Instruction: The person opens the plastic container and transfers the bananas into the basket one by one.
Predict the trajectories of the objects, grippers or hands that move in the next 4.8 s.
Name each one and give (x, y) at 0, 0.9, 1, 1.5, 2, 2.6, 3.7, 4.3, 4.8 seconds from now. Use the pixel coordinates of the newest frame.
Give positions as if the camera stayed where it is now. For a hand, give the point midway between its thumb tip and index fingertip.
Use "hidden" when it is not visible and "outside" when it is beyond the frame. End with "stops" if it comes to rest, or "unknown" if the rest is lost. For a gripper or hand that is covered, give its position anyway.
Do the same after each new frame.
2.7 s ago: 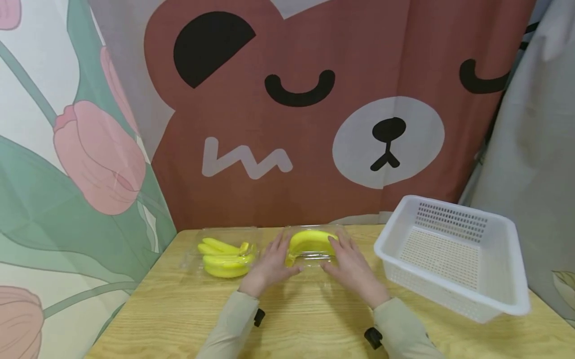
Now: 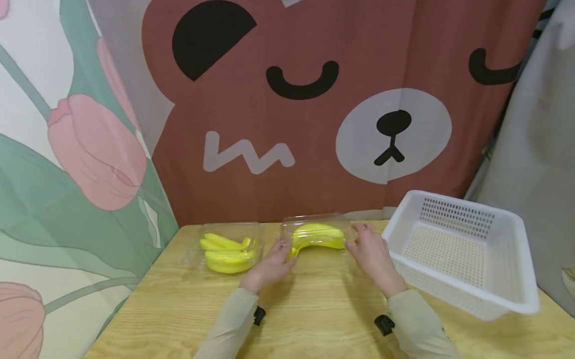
clear plastic clamshell container: (316, 239) (313, 226) stops
yellow banana bunch: (318, 234) (318, 234) (318, 234) (318, 234) (318, 234) (312, 234) (313, 231) (315, 225) (314, 211)
right hand: (351, 235) (346, 223) (345, 223) (335, 224) (323, 230) (320, 232) (325, 231) (328, 226) (328, 214)

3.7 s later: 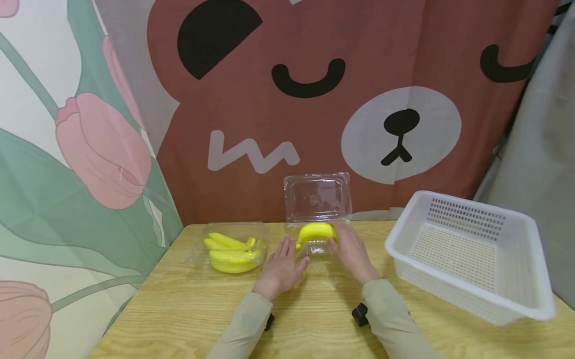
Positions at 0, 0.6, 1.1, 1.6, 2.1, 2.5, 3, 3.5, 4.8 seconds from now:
yellow banana bunch: (319, 231) (321, 226) (320, 212) (326, 205) (338, 201) (351, 198) (370, 197) (391, 199) (448, 214)
right hand: (330, 232) (334, 226) (334, 215) (340, 208) (353, 204) (366, 202) (385, 202) (405, 203) (468, 216)

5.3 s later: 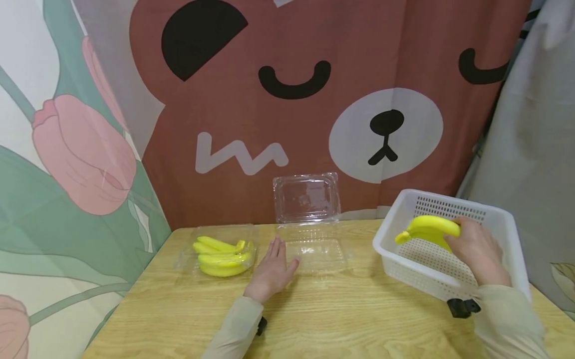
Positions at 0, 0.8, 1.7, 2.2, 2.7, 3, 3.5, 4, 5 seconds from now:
yellow banana bunch: (431, 228) (440, 263) stops
right hand: (457, 231) (450, 230) (411, 217) (387, 214) (355, 217) (326, 221) (289, 230) (258, 239) (243, 255)

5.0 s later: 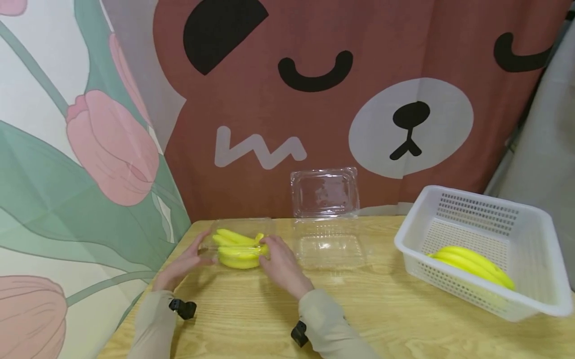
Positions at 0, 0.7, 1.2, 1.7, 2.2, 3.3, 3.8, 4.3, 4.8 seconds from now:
clear plastic clamshell container: (239, 245) (240, 245) (242, 245) (242, 241) (246, 238) (251, 227) stops
right hand: (261, 249) (261, 244) (262, 251) (267, 235) (272, 216) (254, 232) (251, 255) (252, 258) (251, 264)

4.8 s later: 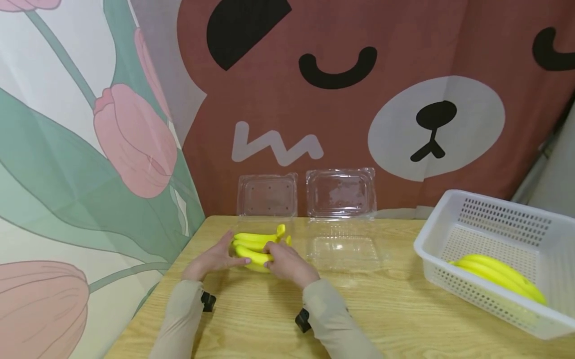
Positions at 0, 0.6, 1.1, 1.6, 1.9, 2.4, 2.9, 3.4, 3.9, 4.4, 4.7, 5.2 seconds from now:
yellow banana bunch: (261, 256) (263, 250) (265, 241) (266, 232) (271, 228) (281, 221) (295, 217) (321, 215) (344, 215) (363, 216) (375, 216) (398, 217)
right hand: (265, 261) (266, 251) (266, 242) (265, 234) (270, 230) (282, 223) (295, 217) (320, 215) (344, 217) (363, 217) (373, 217) (397, 218)

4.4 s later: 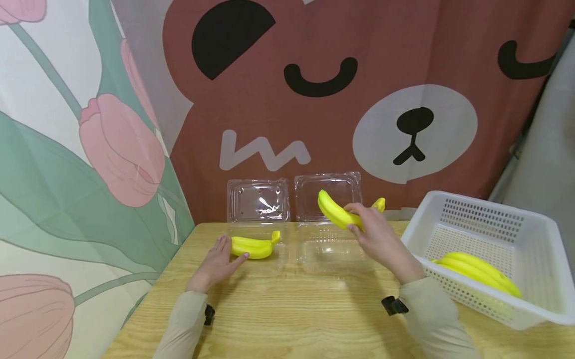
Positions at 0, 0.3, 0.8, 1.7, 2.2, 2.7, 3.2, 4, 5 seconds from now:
yellow banana bunch: (348, 217) (358, 217) (380, 217) (444, 223) (466, 231) (474, 252) stops
right hand: (349, 219) (359, 219) (381, 219) (441, 222) (468, 228) (476, 228) (466, 227) (418, 224) (333, 225)

